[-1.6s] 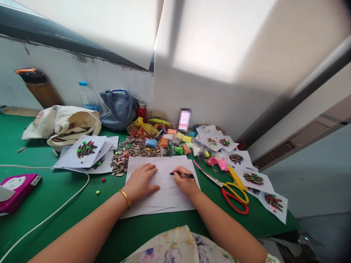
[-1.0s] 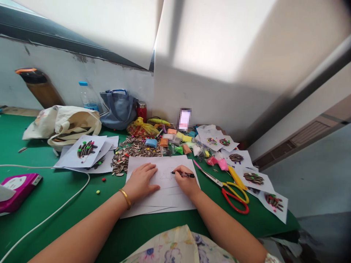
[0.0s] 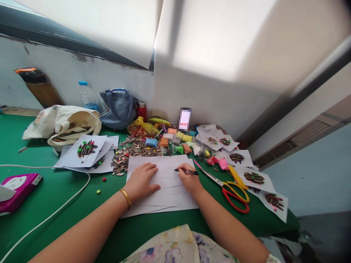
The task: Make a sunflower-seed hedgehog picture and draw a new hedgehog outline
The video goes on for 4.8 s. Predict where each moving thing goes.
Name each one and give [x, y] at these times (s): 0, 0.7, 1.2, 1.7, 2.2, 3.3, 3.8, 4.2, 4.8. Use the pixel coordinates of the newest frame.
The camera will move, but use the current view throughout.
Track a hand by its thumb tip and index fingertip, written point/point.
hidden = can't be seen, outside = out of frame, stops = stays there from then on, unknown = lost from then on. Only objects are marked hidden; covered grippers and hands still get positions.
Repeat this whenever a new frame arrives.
right hand: [181, 171]/[177, 171] [181, 170]/[178, 170] [182, 169]/[179, 170] [178, 174]/[174, 174] [175, 176]/[171, 176] [177, 174]/[174, 175] [179, 173]/[175, 174] [180, 172]/[176, 173] [181, 172]/[177, 172]

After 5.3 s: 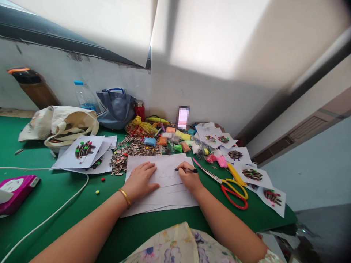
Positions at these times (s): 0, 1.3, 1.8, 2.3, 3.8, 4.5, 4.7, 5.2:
black pen: [186, 170] [182, 177] [183, 175] [185, 175] [187, 172] [188, 171] stops
right hand: [181, 170]/[178, 170] [175, 175]/[172, 176] [177, 175]/[173, 176] [179, 174]/[175, 175] [181, 172]/[178, 173] [183, 171]/[180, 171] stops

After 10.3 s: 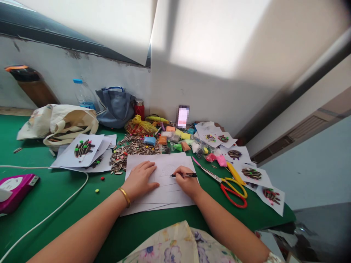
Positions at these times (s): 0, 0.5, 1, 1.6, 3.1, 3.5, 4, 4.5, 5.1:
black pen: [184, 175] [183, 175] [189, 169] [190, 164] [191, 163] [194, 168] stops
packet of white clay: [195, 147] [195, 147] [195, 147] [195, 147] [195, 147] [195, 147] [195, 147] [195, 145] [187, 145]
left hand: [157, 184]/[158, 168] [157, 184]/[157, 167] [157, 184]/[157, 168] [157, 184]/[157, 168] [157, 184]/[157, 167] [157, 184]/[157, 167] [157, 182]/[158, 167] [156, 180]/[158, 170] [158, 177]/[158, 167]
right hand: [178, 174]/[174, 176] [176, 174]/[172, 175] [183, 166]/[180, 165] [186, 163]/[184, 156] [191, 166]/[189, 166] [182, 169]/[179, 164] [180, 171]/[178, 166] [194, 146]/[197, 141] [187, 150]/[189, 141]

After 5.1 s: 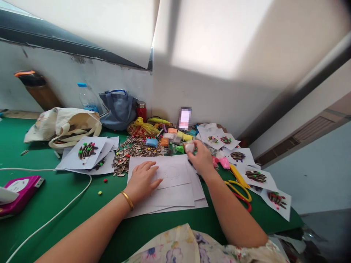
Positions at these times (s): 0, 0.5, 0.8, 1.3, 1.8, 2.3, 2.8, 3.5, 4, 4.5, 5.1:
packet of white clay: [190, 148] [169, 173] [170, 172] [170, 173] [170, 175] [168, 177] [167, 176] [169, 177] [168, 177] [165, 178] [164, 179]
left hand: [160, 179]/[160, 169] [165, 174]/[163, 171] [165, 169]/[166, 169] [164, 174]/[161, 172] [162, 176]/[167, 171] [166, 178]/[166, 174] [167, 179]/[167, 176] [164, 178]/[165, 174] [164, 177]/[163, 178] [165, 180]/[164, 179] [164, 180]/[163, 179]
right hand: [189, 152]/[191, 143] [168, 178]/[165, 166] [170, 176]/[167, 163] [170, 176]/[170, 168] [172, 177]/[169, 173] [168, 181]/[167, 175] [170, 179]/[169, 180] [170, 180]/[167, 175] [167, 181]/[167, 176] [166, 179]/[167, 181] [167, 181]/[167, 182]

